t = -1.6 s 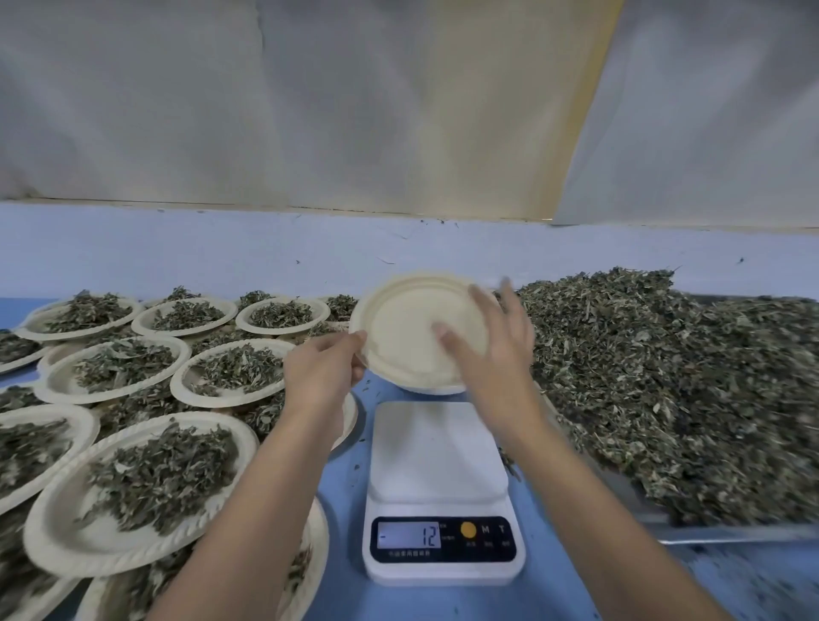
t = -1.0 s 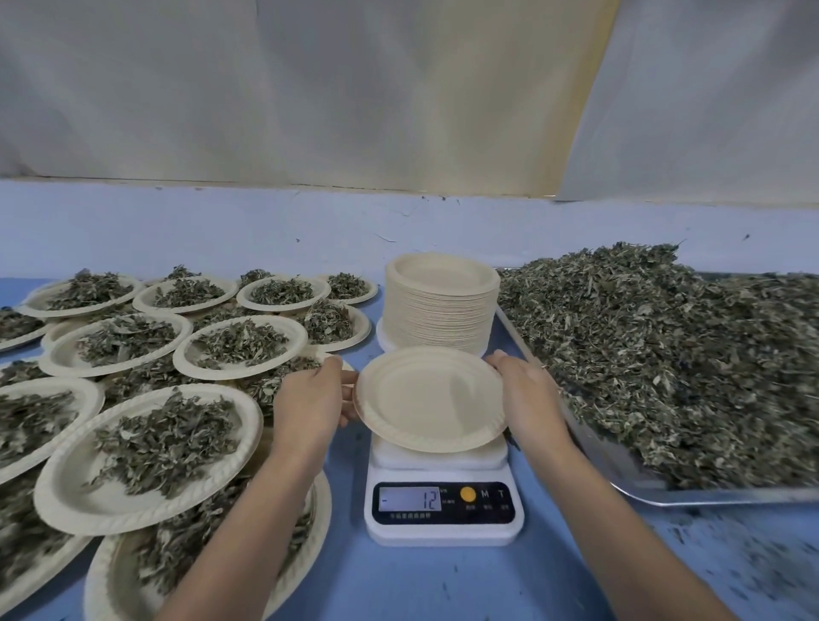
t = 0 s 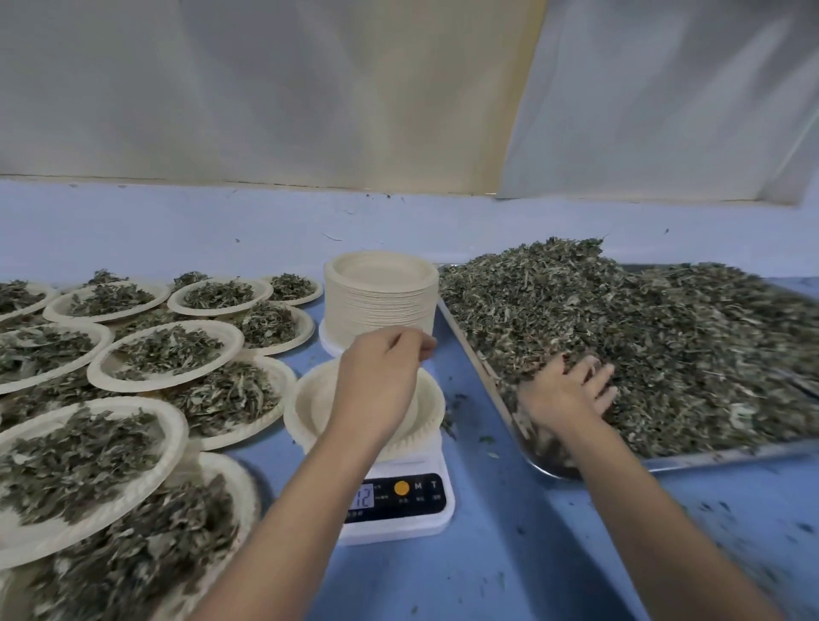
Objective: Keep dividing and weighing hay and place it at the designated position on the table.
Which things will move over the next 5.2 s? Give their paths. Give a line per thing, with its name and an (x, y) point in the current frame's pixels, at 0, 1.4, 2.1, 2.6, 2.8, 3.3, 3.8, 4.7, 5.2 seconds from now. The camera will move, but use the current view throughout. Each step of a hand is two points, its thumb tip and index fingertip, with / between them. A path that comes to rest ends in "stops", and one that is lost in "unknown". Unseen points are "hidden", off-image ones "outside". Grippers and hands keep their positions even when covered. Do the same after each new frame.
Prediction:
handful of dried hay: hidden (506, 329) (347, 374) (355, 396) (357, 396) (353, 399) (353, 403) stops
left hand: (413, 327)/(446, 338) (397, 318)/(428, 333) (306, 284)/(343, 293) (305, 283)/(342, 295) (310, 289)/(347, 300) (307, 290)/(342, 300) (304, 293)/(339, 301) stops
right hand: (526, 380)/(563, 357) (504, 316)/(502, 314) (343, 329)/(346, 347) (376, 315)/(357, 312) (378, 311)/(366, 306) (357, 321)/(346, 319) (352, 324)/(348, 315) (366, 313)/(365, 297) (368, 315)/(359, 297)

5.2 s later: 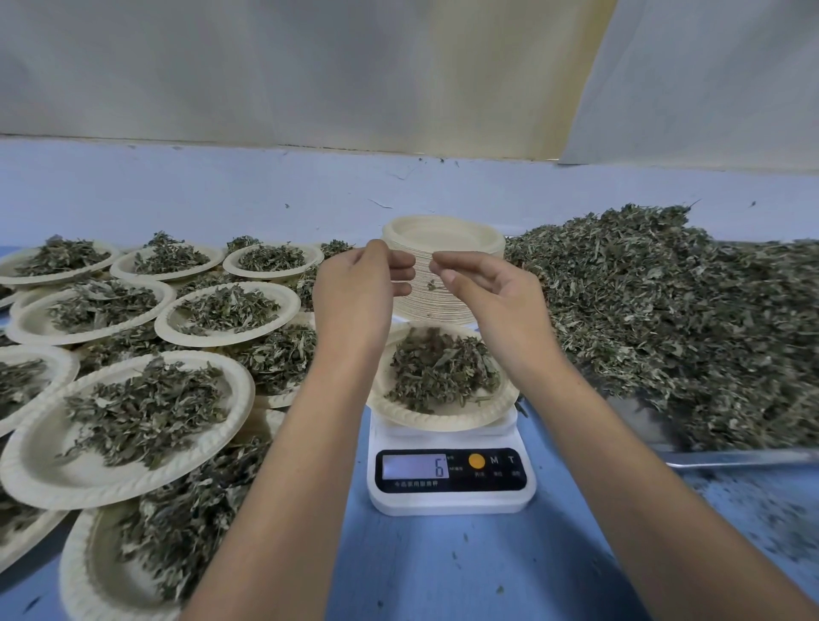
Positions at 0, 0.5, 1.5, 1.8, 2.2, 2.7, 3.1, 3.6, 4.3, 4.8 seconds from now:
small bunch of dried hay: hidden hidden hidden hidden hidden hidden hidden (563, 341) (538, 257) (418, 285)
left hand: (377, 251)/(412, 259) (408, 248)/(430, 261) (395, 262)/(420, 262) (394, 264)/(417, 262) (402, 264)/(425, 265) (531, 276)/(559, 283) (495, 274)/(524, 275) (482, 284)/(508, 285) (419, 271)/(443, 267) (407, 242)/(429, 260)
right hand: (445, 275)/(435, 255) (448, 268)/(440, 253) (458, 277)/(437, 278) (454, 289)/(437, 275) (458, 285)/(444, 269) (576, 342)/(592, 317) (552, 339)/(550, 325) (586, 346)/(566, 337) (547, 250)/(547, 236) (423, 295)/(406, 277)

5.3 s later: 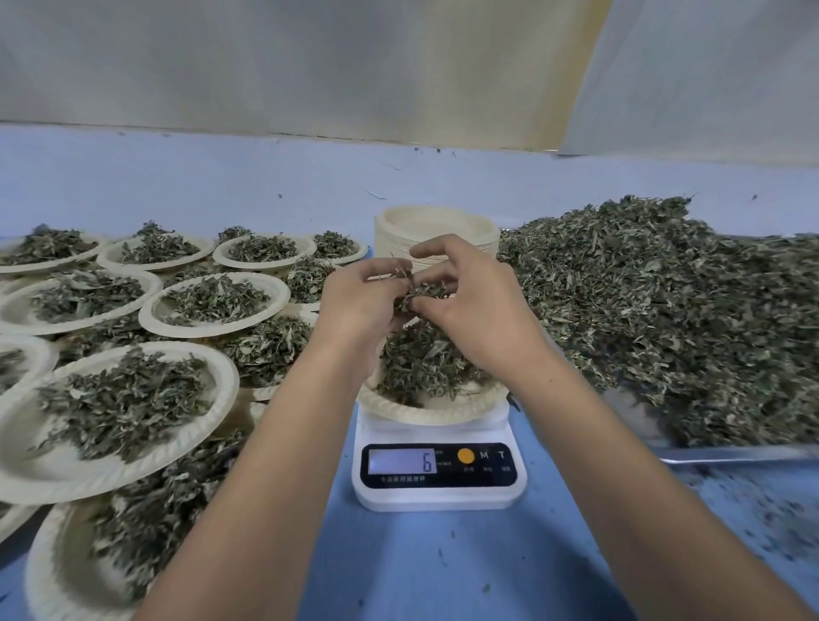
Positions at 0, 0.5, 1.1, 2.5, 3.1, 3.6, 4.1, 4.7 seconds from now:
small bunch of dried hay: (412, 294) (375, 267) (372, 267) (398, 262) (617, 291) hidden hidden hidden
left hand: (404, 283)/(415, 266) (369, 264)/(380, 242) (362, 261)/(370, 240) (390, 259)/(402, 239) (608, 287)/(619, 268) (627, 329)/(643, 318) (621, 308)/(643, 309) (386, 263)/(411, 251)
right hand: (413, 299)/(406, 251) (420, 316)/(403, 276) (423, 259)/(427, 263) (441, 254)/(440, 255) (617, 308)/(621, 310) (635, 344)/(629, 308) (629, 318)/(624, 295) (419, 299)/(442, 319)

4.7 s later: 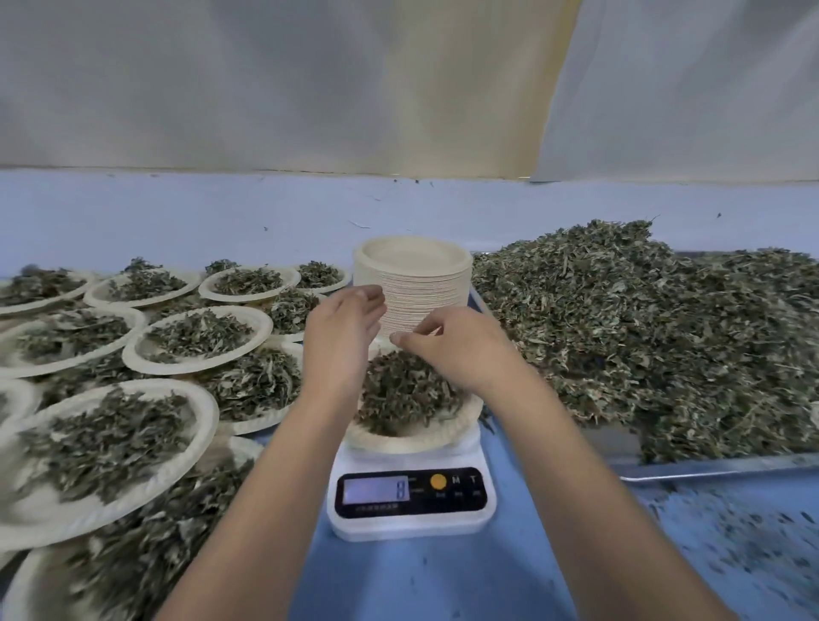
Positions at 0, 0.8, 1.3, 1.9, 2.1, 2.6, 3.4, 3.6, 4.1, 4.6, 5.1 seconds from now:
small clump of dried hay: hidden (393, 307) (374, 327) (350, 327) (353, 330) (351, 332) (380, 338) (369, 325) (355, 329) (431, 322) (592, 356)
left hand: (359, 297)/(383, 284) (354, 299)/(372, 291) (365, 295)/(386, 294) (346, 310)/(361, 301) (351, 313)/(365, 303) (346, 315)/(360, 307) (390, 302)/(398, 300) (364, 306)/(377, 298) (351, 312)/(362, 304) (429, 298)/(438, 291) (613, 311)/(611, 324)
right hand: (392, 330)/(417, 347) (389, 297)/(387, 286) (364, 310)/(359, 292) (399, 343)/(398, 346) (384, 356)/(402, 355) (412, 354)/(404, 355) (384, 315)/(373, 310) (397, 297)/(396, 280) (375, 369)/(388, 355) (450, 292)/(431, 298) (603, 330)/(587, 333)

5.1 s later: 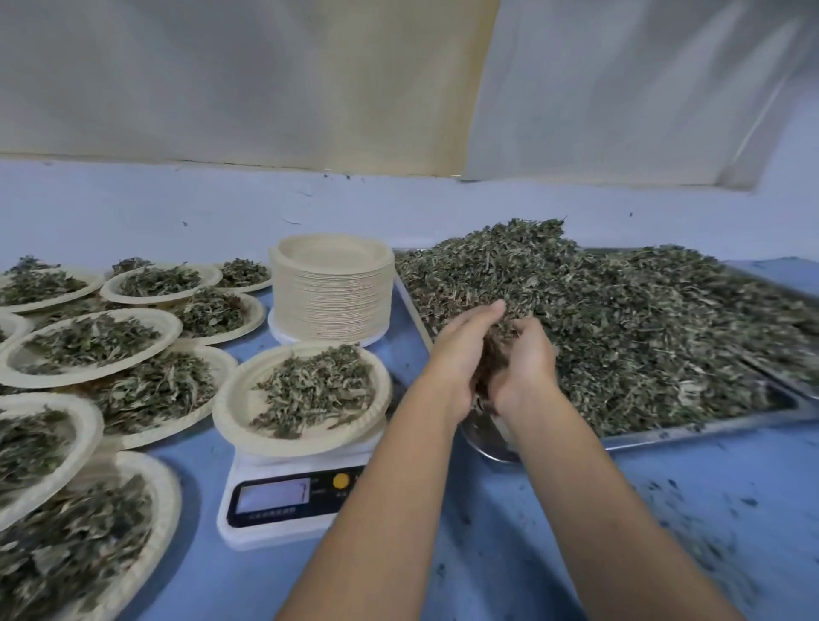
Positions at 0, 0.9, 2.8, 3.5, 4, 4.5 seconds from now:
paper plate: (302, 397) (302, 397) outside outside stops
handful of dried hay: (315, 389) (315, 389) outside outside stops
left hand: (511, 305)/(512, 317) (345, 286)/(368, 280) outside outside unknown
right hand: (506, 323)/(490, 327) (414, 314)/(404, 293) (11, 275)/(17, 280) outside outside outside

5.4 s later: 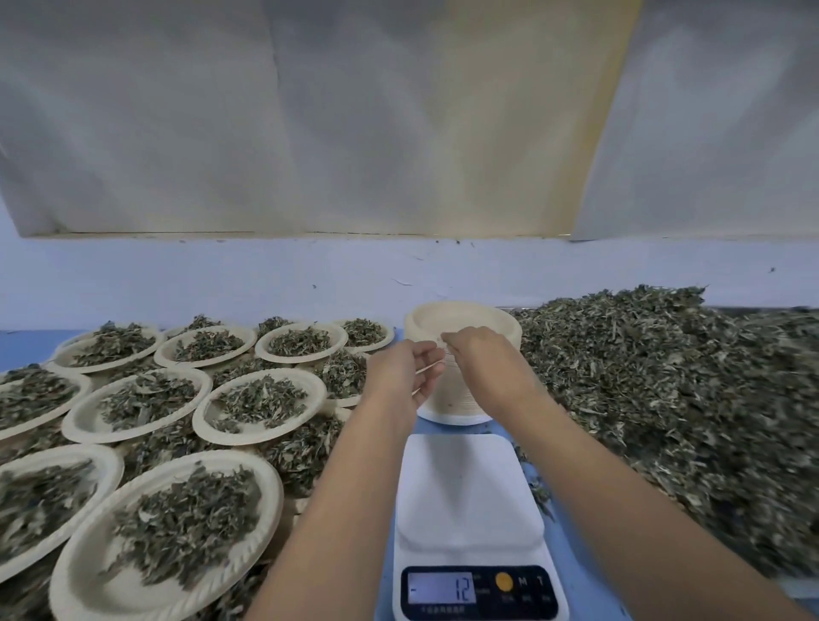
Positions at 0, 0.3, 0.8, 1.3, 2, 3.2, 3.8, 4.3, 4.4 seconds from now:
paper plate: (463, 323) (463, 323) (447, 312) (457, 390) (456, 461) (468, 489) stops
handful of dried hay: hidden hidden hidden hidden hidden hidden (599, 402) (444, 422) (448, 467)
left hand: (417, 353)/(438, 346) (416, 359)/(438, 354) (409, 329)/(415, 340) (393, 403)/(381, 370) (350, 418)/(377, 461) (510, 385)/(549, 426) (478, 371)/(514, 403) (409, 345)/(458, 368) (405, 346)/(455, 371)
right hand: (461, 349)/(439, 327) (468, 352)/(443, 324) (466, 373)/(445, 346) (528, 366)/(522, 352) (516, 415)/(514, 434) (581, 445)/(601, 416) (592, 398)/(594, 395) (425, 420)/(430, 422) (416, 438)/(415, 424)

